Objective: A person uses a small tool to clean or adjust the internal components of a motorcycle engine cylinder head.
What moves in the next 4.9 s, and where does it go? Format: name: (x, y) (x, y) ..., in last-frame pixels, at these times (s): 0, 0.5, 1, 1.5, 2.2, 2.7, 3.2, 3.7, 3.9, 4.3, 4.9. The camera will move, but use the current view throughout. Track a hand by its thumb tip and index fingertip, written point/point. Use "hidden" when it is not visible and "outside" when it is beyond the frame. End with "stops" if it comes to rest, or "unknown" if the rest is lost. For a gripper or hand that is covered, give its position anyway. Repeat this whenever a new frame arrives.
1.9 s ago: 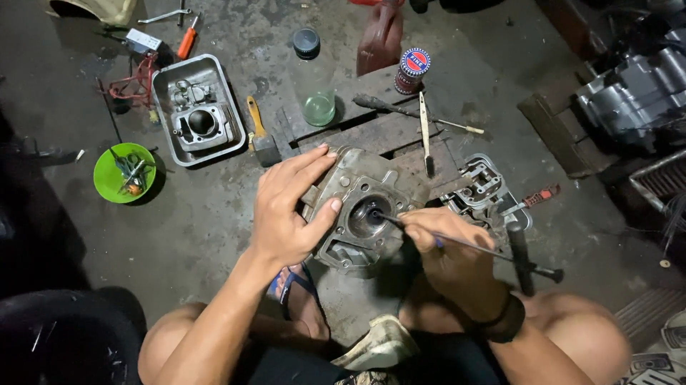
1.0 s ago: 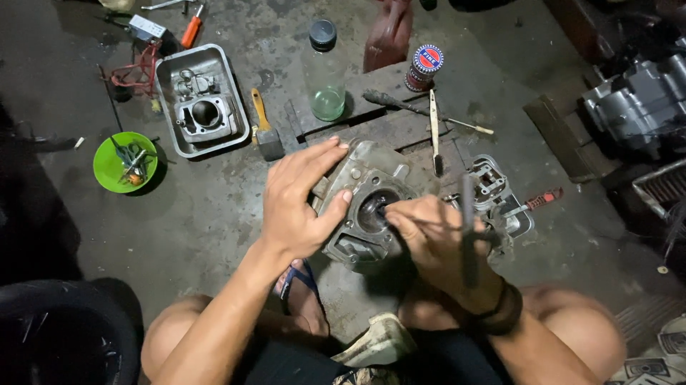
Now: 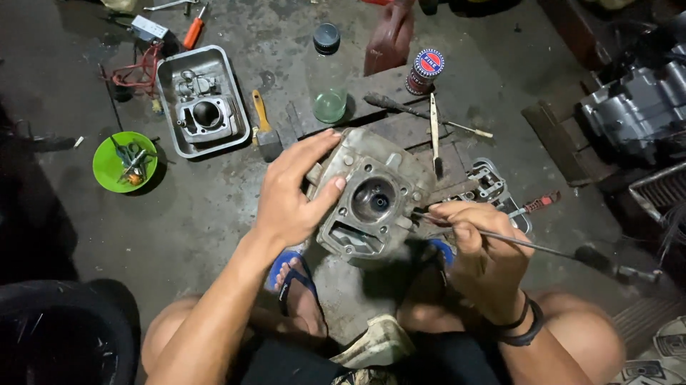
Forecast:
long T-handle metal tool: (525, 244) (506, 241) (490, 231) (468, 254) (428, 213) (429, 210) (427, 212) (424, 213) (423, 211) (434, 204) (432, 227)
left hand: (340, 184)/(336, 139) (347, 182)/(340, 139) (356, 191)/(342, 140) (360, 204)/(350, 149) (350, 186)/(337, 139) (352, 187)/(338, 141) stops
right hand: (460, 221)/(458, 221) (436, 217)/(426, 216) (430, 206)/(419, 209) (412, 217)/(415, 218) (385, 194)/(383, 206) (382, 188)/(390, 205) (377, 195)/(383, 211) (381, 205)/(387, 216) (381, 202)/(388, 215) (386, 196)/(390, 212) (385, 202)/(383, 213)

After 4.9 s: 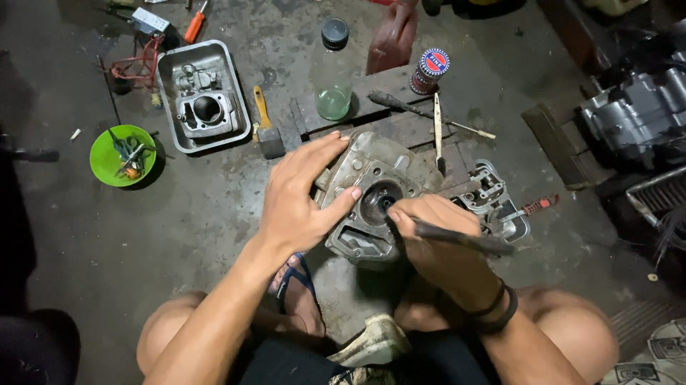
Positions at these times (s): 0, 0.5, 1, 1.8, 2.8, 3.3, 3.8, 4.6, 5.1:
long T-handle metal tool: (439, 231) (518, 258) (502, 251) (455, 275) (496, 269) (513, 244) (506, 227) (484, 255) (476, 256)
left hand: (361, 192)/(348, 141) (360, 192)/(347, 142) (356, 194)/(343, 143) (354, 194)/(343, 144) (352, 192)/(340, 143) (349, 194)/(340, 144) (356, 196)/(343, 145) (363, 207)/(354, 155) (359, 204)/(352, 155)
right hand: (393, 204)/(390, 216) (460, 220)/(442, 224) (446, 220)/(437, 220) (406, 236)/(409, 232) (451, 250)/(455, 226) (507, 235)/(499, 221) (460, 220)/(457, 192) (431, 263)/(419, 215) (425, 247)/(414, 215)

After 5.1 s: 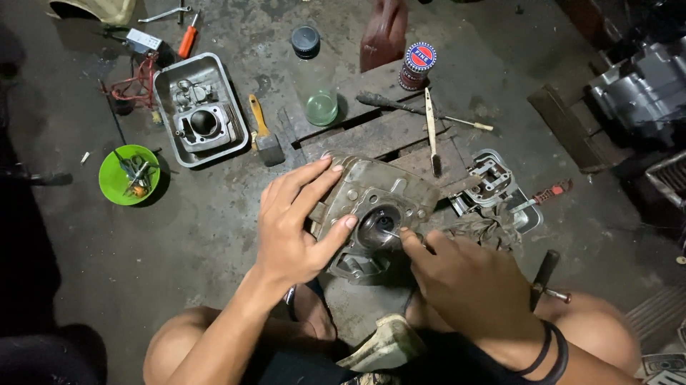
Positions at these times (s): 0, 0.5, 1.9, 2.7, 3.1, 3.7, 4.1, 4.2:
long T-handle metal tool: (478, 265) (474, 267) (463, 267) (463, 266) (461, 264) (456, 261) (460, 257) (462, 254)
right hand: (425, 258)/(410, 226) (425, 257)/(416, 228) (427, 282)/(408, 229) (427, 283)/(409, 229) (415, 278)/(407, 226) (415, 259)/(405, 232) (422, 247)/(409, 219) (423, 246)/(406, 217)

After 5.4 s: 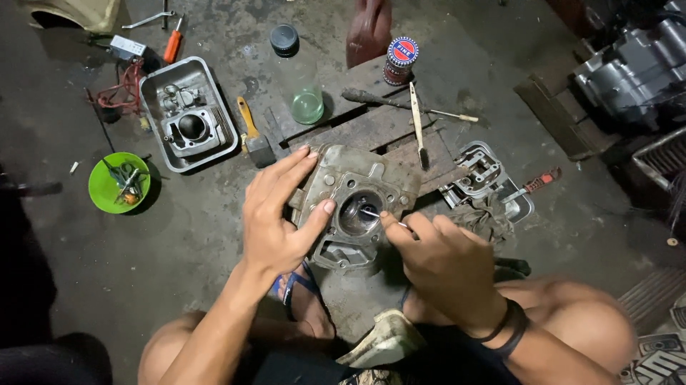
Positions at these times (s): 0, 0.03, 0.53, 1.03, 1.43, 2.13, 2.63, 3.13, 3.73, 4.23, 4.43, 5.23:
long T-handle metal tool: (445, 243) (445, 243) (444, 236) (443, 232) (445, 232) (443, 237) (448, 233) (447, 229) (445, 234) (451, 233) (449, 233) (459, 244)
left hand: (329, 207)/(315, 160) (328, 207)/(314, 159) (325, 205)/(306, 160) (328, 201)/(308, 160) (329, 201)/(308, 162) (329, 202)/(308, 161) (330, 202)/(309, 161) (329, 202)/(308, 163) (329, 203)/(308, 162) (330, 203)/(309, 164) (328, 203)/(310, 163) (333, 217)/(301, 169)
right hand: (407, 236)/(388, 213) (407, 236)/(388, 212) (407, 222)/(392, 206) (414, 219)/(394, 215) (415, 219)/(393, 213) (411, 221)/(387, 212) (418, 217)/(390, 211) (407, 219)/(393, 216) (406, 219)/(395, 220) (413, 214)/(395, 217) (412, 220)/(393, 219) (418, 226)/(402, 204)

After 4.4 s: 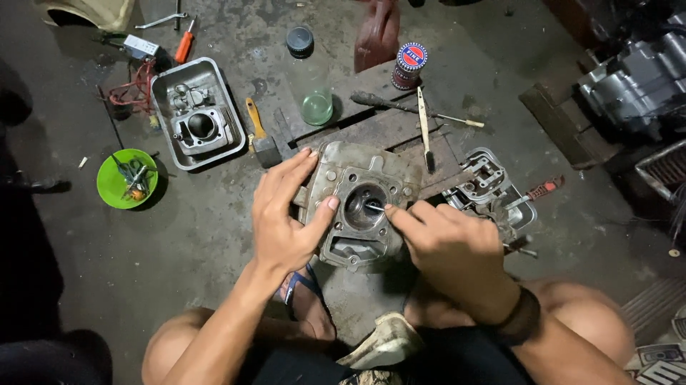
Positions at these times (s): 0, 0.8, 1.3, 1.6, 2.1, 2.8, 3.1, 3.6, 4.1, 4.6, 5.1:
long T-handle metal tool: (453, 230) (464, 240) (449, 232) (458, 233) (454, 232) (471, 222) (470, 212) (452, 204) (452, 198) (479, 208) (470, 209)
left hand: (335, 198)/(318, 158) (340, 211)/(310, 163) (333, 204)/(306, 160) (337, 207)/(309, 162) (336, 206)/(307, 162) (339, 209)/(310, 164) (340, 210)/(314, 164) (345, 211)/(319, 163) (344, 207)/(319, 160) (345, 213)/(319, 165) (346, 213)/(320, 165)
right hand: (417, 216)/(399, 215) (424, 223)/(408, 200) (409, 213)/(402, 194) (415, 213)/(409, 196) (420, 212)/(412, 196) (419, 202)/(419, 206) (417, 212)/(415, 206) (400, 198)/(401, 202) (390, 200)/(400, 202) (437, 221)/(428, 207) (442, 234)/(420, 204)

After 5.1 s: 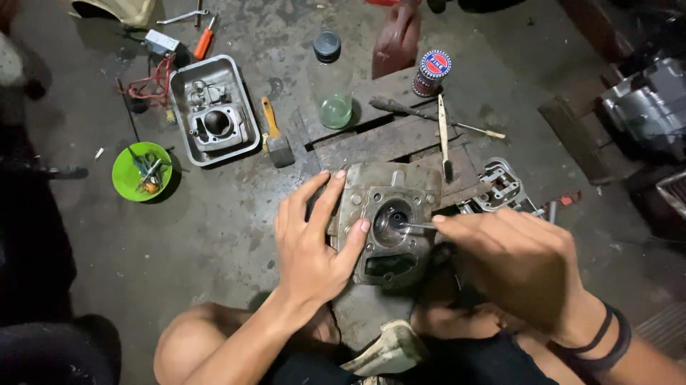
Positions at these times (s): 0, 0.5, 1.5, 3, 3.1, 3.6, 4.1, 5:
long T-handle metal tool: (493, 230) (566, 198) (499, 232) (467, 249) (470, 242) (475, 242) (480, 238) (483, 243)
left hand: (364, 224)/(341, 174) (362, 227)/(339, 177) (358, 219)/(336, 174) (350, 217)/(329, 172) (351, 218)/(331, 173) (355, 213)/(333, 173) stops
right hand: (462, 252)/(442, 221) (550, 185)/(559, 171) (422, 229)/(414, 225) (408, 233)/(407, 227) (410, 233)/(406, 223) (407, 221)/(401, 231) (410, 220)/(404, 230) (413, 220)/(408, 227)

